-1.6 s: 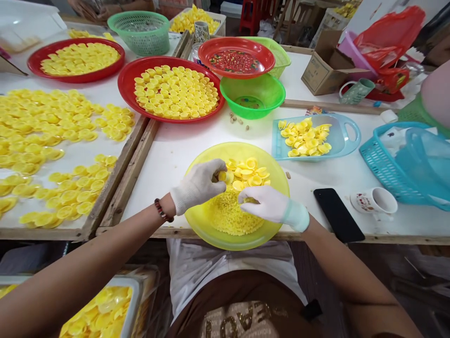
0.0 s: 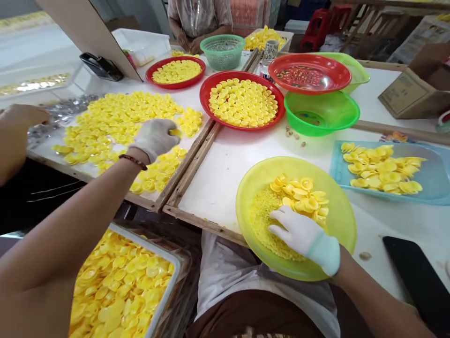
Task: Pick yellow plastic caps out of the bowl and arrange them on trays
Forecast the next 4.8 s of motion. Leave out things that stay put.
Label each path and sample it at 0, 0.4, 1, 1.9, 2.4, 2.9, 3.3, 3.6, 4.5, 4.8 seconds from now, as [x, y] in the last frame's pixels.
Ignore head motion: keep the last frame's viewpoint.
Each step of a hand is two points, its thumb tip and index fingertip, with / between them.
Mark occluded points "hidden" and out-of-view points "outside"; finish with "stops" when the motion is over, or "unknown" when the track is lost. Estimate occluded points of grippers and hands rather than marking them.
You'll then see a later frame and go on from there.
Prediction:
yellow plastic cap: hidden hidden [281, 184] [282, 207] [215, 145] [180, 137] hidden hidden hidden hidden
yellow plastic cap: hidden hidden hidden hidden hidden hidden hidden hidden [276, 202] [250, 179]
left hand: [179, 138]/[177, 134] [170, 146]/[163, 146] [282, 189]/[273, 185] [281, 213]/[279, 204] [217, 149]/[217, 140] [189, 139]/[180, 142] [252, 150]/[250, 148] [290, 181]/[284, 180] [274, 207]/[284, 188] [251, 187]/[259, 173]
right hand: [272, 226]/[273, 225] [270, 221]/[274, 224] [286, 233]/[283, 233] [300, 215]/[296, 219] [265, 243]/[278, 246] [272, 239]/[270, 243] [277, 232]/[272, 233] [290, 232]/[285, 234] [294, 215]/[290, 220] [268, 220]/[269, 219]

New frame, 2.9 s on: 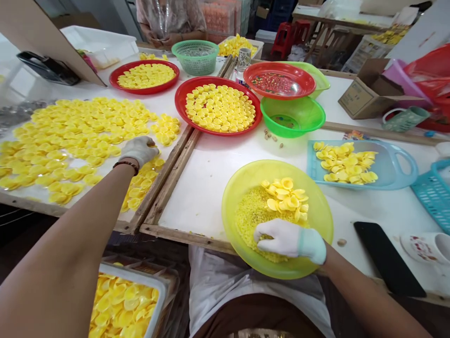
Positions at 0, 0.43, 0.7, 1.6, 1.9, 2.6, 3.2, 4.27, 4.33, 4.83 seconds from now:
yellow plastic cap: hidden hidden hidden [261, 206] [233, 187] [241, 197] [123, 158] hidden hidden hidden
left hand: [164, 148]/[155, 152] [233, 156]/[231, 155] [272, 183]/[266, 182] [259, 212]/[267, 192] [235, 195]/[241, 180] [241, 202]/[248, 187] [134, 153]/[120, 158] [274, 207]/[272, 207] [276, 209]/[272, 209] [274, 205]/[270, 207]
right hand: [260, 243]/[258, 247] [264, 235]/[260, 238] [276, 234]/[272, 236] [278, 217]/[275, 222] [255, 224]/[255, 224] [272, 216]/[267, 216] [258, 218]/[258, 222] [286, 214]/[283, 216] [281, 212]/[277, 212] [273, 218]/[270, 208]

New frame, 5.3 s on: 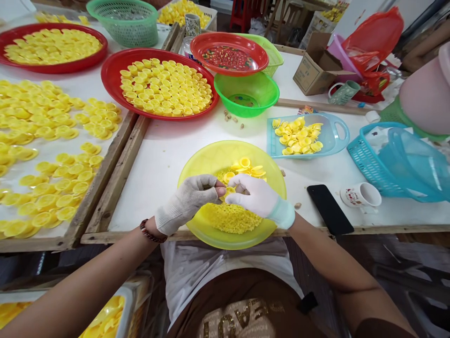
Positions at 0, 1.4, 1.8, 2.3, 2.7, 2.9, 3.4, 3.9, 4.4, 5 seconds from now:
yellow plastic cap: hidden hidden hidden [227, 184] [220, 191] [215, 192] [208, 196] [182, 195] outside hidden
left hand: [229, 191]/[225, 191] [21, 166]/outside [185, 156]/[187, 155] [228, 191]/[229, 183] [220, 199]/[221, 187] [216, 199]/[215, 189] [212, 204]/[209, 193] [188, 201]/[181, 189] outside [94, 158]/[85, 159]
right hand: [227, 199]/[229, 191] [222, 204]/[223, 208] [225, 226]/[230, 225] [236, 195]/[234, 195] [238, 187]/[232, 185] [226, 192]/[222, 192] [227, 193]/[225, 195] [226, 202]/[224, 202] [226, 209]/[224, 206] [225, 230]/[229, 224]

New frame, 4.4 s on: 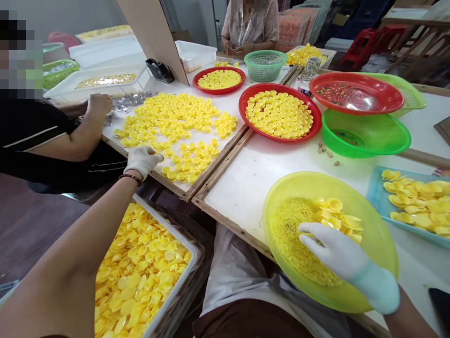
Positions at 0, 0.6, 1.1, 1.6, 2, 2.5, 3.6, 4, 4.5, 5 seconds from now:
yellow plastic cap: hidden [226, 145] [331, 211] hidden hidden hidden hidden hidden hidden hidden
yellow plastic cap: hidden hidden hidden [326, 219] [324, 222] [284, 194] [310, 223] [272, 178] [208, 134] hidden
left hand: [164, 157]/[158, 157] [228, 150]/[222, 148] [332, 217]/[330, 212] [325, 222]/[322, 214] [323, 228]/[321, 219] [283, 198]/[286, 191] [306, 227]/[308, 221] [274, 183]/[274, 173] [214, 139]/[207, 136] [292, 166]/[293, 163]
right hand: [303, 237]/[297, 231] [294, 256]/[298, 254] [339, 253]/[335, 253] [354, 228]/[350, 228] [358, 228]/[346, 225] [313, 244]/[307, 242] [323, 228]/[306, 218] [307, 231]/[299, 225] [309, 232]/[303, 234] [296, 257]/[301, 256]

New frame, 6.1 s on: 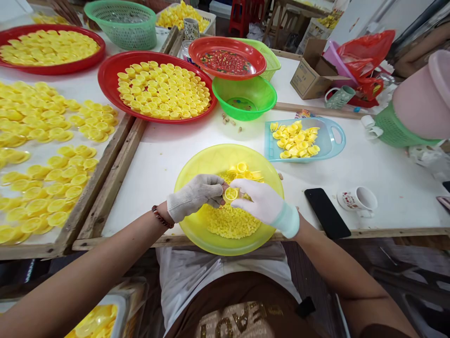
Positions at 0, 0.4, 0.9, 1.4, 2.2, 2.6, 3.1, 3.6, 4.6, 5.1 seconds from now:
yellow plastic cap: [231, 194] [222, 191] hidden hidden hidden hidden hidden hidden hidden hidden
yellow plastic cap: hidden hidden hidden hidden [231, 181] [221, 198] [172, 173] hidden hidden hidden
yellow plastic cap: hidden hidden hidden hidden hidden hidden hidden hidden [239, 185] [222, 190]
left hand: [230, 190]/[228, 191] [214, 186]/[213, 187] [15, 139]/[9, 145] [47, 138]/[38, 147] [232, 187]/[233, 180] [221, 203]/[220, 194] [174, 177]/[173, 175] [51, 130]/[29, 139] [240, 192]/[239, 186] [220, 196]/[224, 184]
right hand: [234, 198]/[227, 190] [228, 200]/[223, 188] [213, 230]/[220, 222] [221, 223]/[216, 226] [242, 198]/[238, 200] [236, 193]/[232, 192] [220, 233]/[224, 225] [223, 229]/[227, 230] [250, 193]/[246, 195] [241, 192]/[236, 194]

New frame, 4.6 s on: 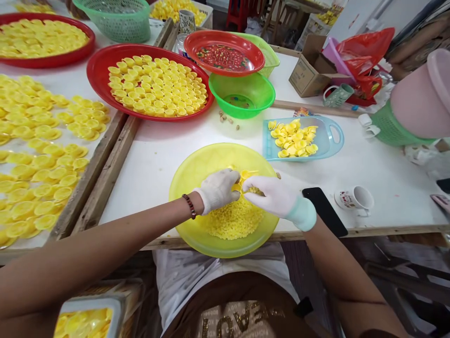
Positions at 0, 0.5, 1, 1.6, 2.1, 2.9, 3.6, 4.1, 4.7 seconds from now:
yellow plastic cap: [237, 186] [219, 191] [160, 173] hidden hidden hidden hidden hidden hidden
yellow plastic cap: hidden hidden hidden hidden hidden [225, 190] [212, 195] [209, 189] [23, 135]
left hand: [238, 193]/[237, 186] [218, 197]/[222, 185] [165, 178]/[161, 169] outside [153, 142]/[153, 138] [224, 196]/[225, 187] [212, 202]/[210, 187] [215, 196]/[213, 181] [31, 139]/[25, 132]
right hand: [248, 195]/[244, 196] [239, 193]/[234, 196] [213, 213]/[214, 206] [220, 225]/[220, 228] [235, 210]/[231, 213] [234, 188]/[228, 186] [231, 187]/[220, 183] [237, 193]/[228, 191] [219, 217]/[214, 221]

